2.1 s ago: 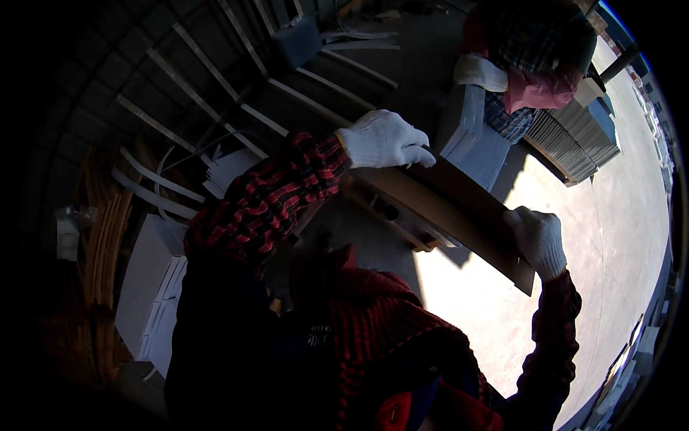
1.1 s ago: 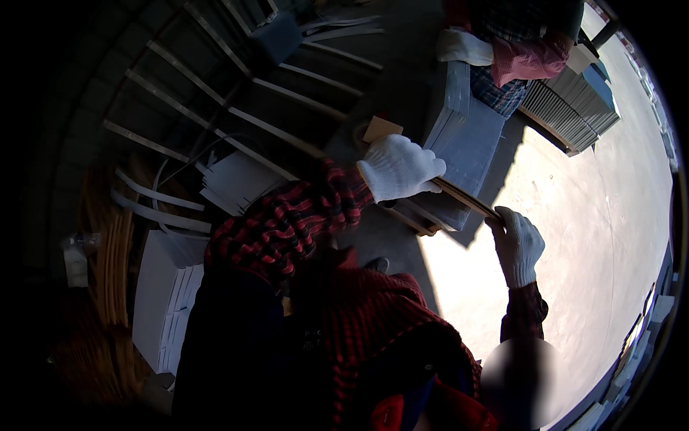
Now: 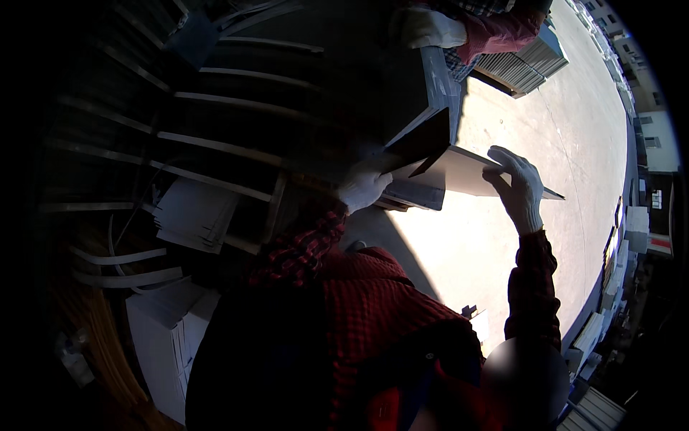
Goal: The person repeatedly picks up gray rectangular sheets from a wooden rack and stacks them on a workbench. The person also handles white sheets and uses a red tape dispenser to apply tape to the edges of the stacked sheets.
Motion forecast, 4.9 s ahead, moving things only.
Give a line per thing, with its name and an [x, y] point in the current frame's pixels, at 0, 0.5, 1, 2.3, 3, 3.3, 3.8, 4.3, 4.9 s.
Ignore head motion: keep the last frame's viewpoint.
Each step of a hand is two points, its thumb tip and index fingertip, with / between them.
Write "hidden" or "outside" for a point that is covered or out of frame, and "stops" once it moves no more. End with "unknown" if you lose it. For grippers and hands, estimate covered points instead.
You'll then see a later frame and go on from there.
white cardboard box: [447, 159] [458, 201] [474, 223] [561, 161] [511, 62] [483, 21] [438, 80] [436, 64] [434, 71]
left hand: [390, 180]/[389, 169] [421, 213]/[430, 206] [497, 195]/[506, 196] [465, 9]/[482, 35] [416, 4]/[417, 6] unknown
right hand: [488, 173]/[492, 155] [508, 180]/[509, 155] [536, 217]/[560, 225] [491, 257]/[500, 253] [457, 119]/[475, 120] [454, 99]/[471, 107] [409, 141]/[423, 151] [476, 108]/[484, 118] [461, 98]/[461, 101]

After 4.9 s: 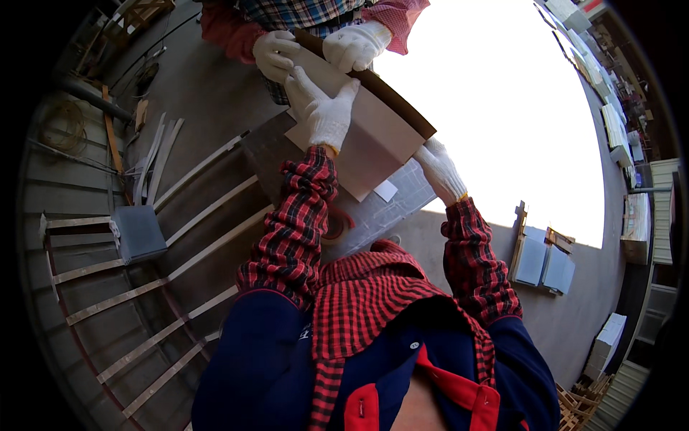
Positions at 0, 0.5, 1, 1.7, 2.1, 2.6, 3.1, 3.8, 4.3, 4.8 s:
white cardboard box: [364, 127] [369, 119] [347, 128] [347, 128] [347, 128] [347, 128] [347, 128] [347, 128] [368, 139] [370, 146]
red tape dispenser: [337, 224] [337, 224] [337, 224] [359, 217] [378, 202] [417, 190] [353, 100] [357, 91] [467, 233] [472, 233]
left hand: [350, 83]/[291, 69] [337, 87]/[333, 88] [239, 174]/[236, 161] [285, 219]/[315, 245] [325, 181]/[357, 176] [285, 87]/[293, 105] [311, 60]/[311, 61] [294, 140]/[304, 128] [347, 134]/[383, 90] [368, 148]/[406, 115]
right hand: [409, 142]/[405, 135] [397, 161]/[403, 125] [389, 210]/[383, 180] [368, 214]/[359, 192] [408, 206]/[389, 169] [445, 213]/[442, 163] [378, 108]/[372, 77] [370, 117]/[364, 87] [470, 244]/[477, 205] [471, 245]/[476, 213]

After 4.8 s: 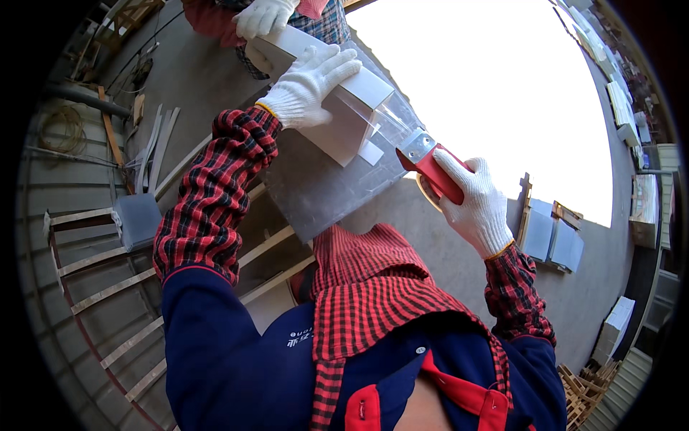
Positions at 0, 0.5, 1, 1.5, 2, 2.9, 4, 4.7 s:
white cardboard box: [334, 102] [320, 89] [321, 83] [307, 78] [332, 78] [332, 99] [372, 64] [347, 77]
red tape dispenser: [433, 170] [393, 135] [326, 210] [283, 170] [283, 170] hidden hidden hidden
left hand: [327, 102]/[359, 64] [385, 103]/[383, 77] [383, 122]/[385, 97] [319, 164]/[322, 166] [352, 149]/[364, 129] [378, 145]/[340, 159] [391, 139]/[377, 111] [354, 92]/[304, 70]
right hand: [443, 191]/[441, 154] [408, 158]/[399, 129] [329, 203]/[324, 190] [361, 126]/[366, 97] [377, 79]/[382, 39] [361, 156]/[362, 157] [395, 123]/[375, 107] [375, 123]/[365, 98]

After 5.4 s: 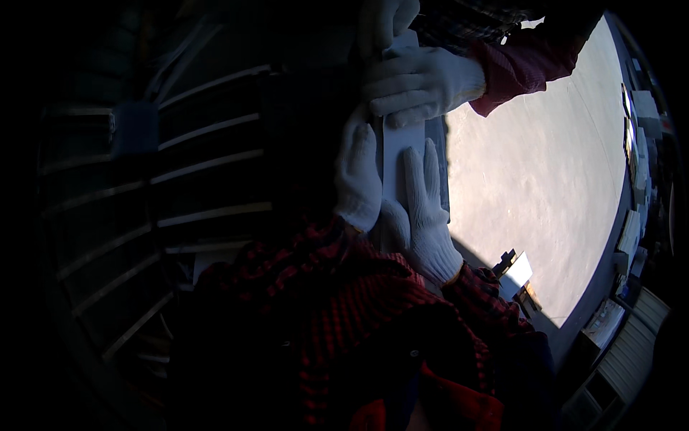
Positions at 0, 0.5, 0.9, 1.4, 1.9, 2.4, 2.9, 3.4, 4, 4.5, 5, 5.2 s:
white cardboard box: [401, 145] [409, 152] [396, 141] [396, 141] [396, 141] [396, 141] [396, 141] [396, 141] [396, 141] [396, 141] [387, 185] [390, 182]
red tape dispenser: hidden hidden [305, 226] [312, 218] [336, 270] [410, 371] [372, 388] [368, 337] [375, 238] [378, 292] [368, 358] [368, 355]
left hand: [359, 126]/[366, 104] [340, 129]/[349, 110] [205, 242]/[212, 217] [273, 278]/[282, 265] [281, 286]/[301, 290] [342, 321]/[381, 294] [372, 297]/[383, 286] [394, 11]/[381, 11] [371, 52]/[374, 44] [318, 115]/[340, 109] [363, 182]/[431, 204] [358, 206]/[423, 204]
right hand: [383, 203]/[412, 151] [395, 203]/[410, 168] [315, 231]/[334, 196] [325, 212]/[340, 196] [347, 263]/[336, 244] [426, 320]/[438, 313] [397, 339]/[413, 323] [390, 292]/[435, 255] [383, 233]/[423, 187] [376, 276]/[411, 241] [361, 346]/[384, 330] [359, 350]/[380, 334]

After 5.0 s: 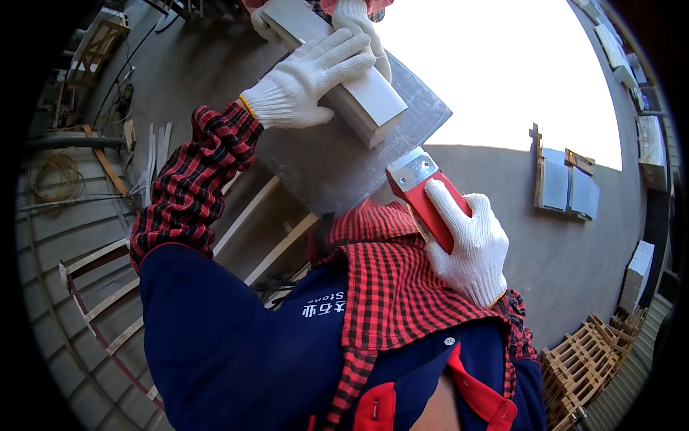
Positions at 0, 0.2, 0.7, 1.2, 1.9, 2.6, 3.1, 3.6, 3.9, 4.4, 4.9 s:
white cardboard box: [339, 75] [337, 72] [336, 62] [340, 71] [364, 65] [375, 83] [381, 68] [439, 114] [467, 129] [521, 155] [526, 270]
red tape dispenser: [426, 196] [433, 203] [417, 187] [306, 167] [278, 183] stops
left hand: [327, 94]/[374, 56] [338, 115]/[375, 67] [399, 117]/[411, 97] [391, 124]/[398, 116] [405, 128]/[367, 92] [354, 113]/[349, 126] [375, 98]/[370, 121] [432, 180]/[432, 178] [478, 177]/[474, 181] [532, 199]/[523, 198] [523, 316]/[513, 307]
right hand: [436, 234]/[436, 186] [439, 244]/[439, 199] [422, 214]/[420, 199] [337, 183]/[340, 176] [398, 79]/[408, 28] [426, 64]/[426, 70] [426, 47]/[423, 52] [429, 72]/[429, 65] [462, 74]/[455, 73] [540, 118]/[530, 113] [557, 226]/[547, 210]

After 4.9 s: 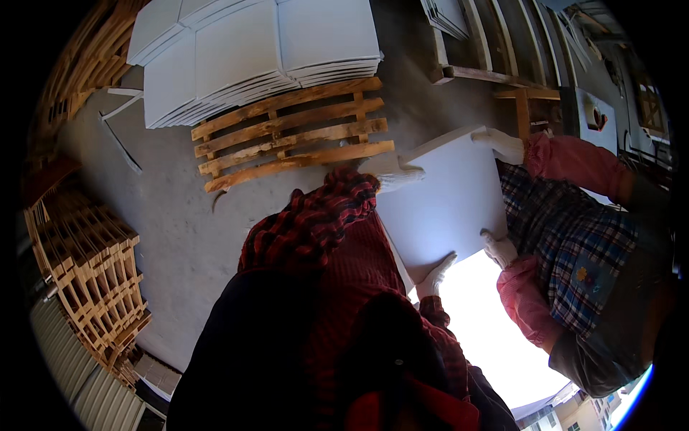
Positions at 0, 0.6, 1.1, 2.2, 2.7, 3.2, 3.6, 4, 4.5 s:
white cardboard box: [441, 205] [364, 96] [346, 72] [333, 37] [333, 15] stops
left hand: [424, 177]/[408, 170] [348, 71]/[334, 69] [314, 25]/[312, 19] [267, 43]/[264, 28] [382, 133]/[381, 135] [441, 113]/[436, 107] [369, 84]/[358, 89] [478, 39]/[465, 40] [483, 29]/[470, 29]
right hand: [454, 259]/[440, 257] [384, 146]/[366, 152] [351, 119]/[346, 127] [320, 73]/[326, 84] [397, 217]/[395, 223] [430, 204]/[422, 205] [475, 182]/[475, 178] [552, 146]/[544, 147] [580, 119]/[576, 136]

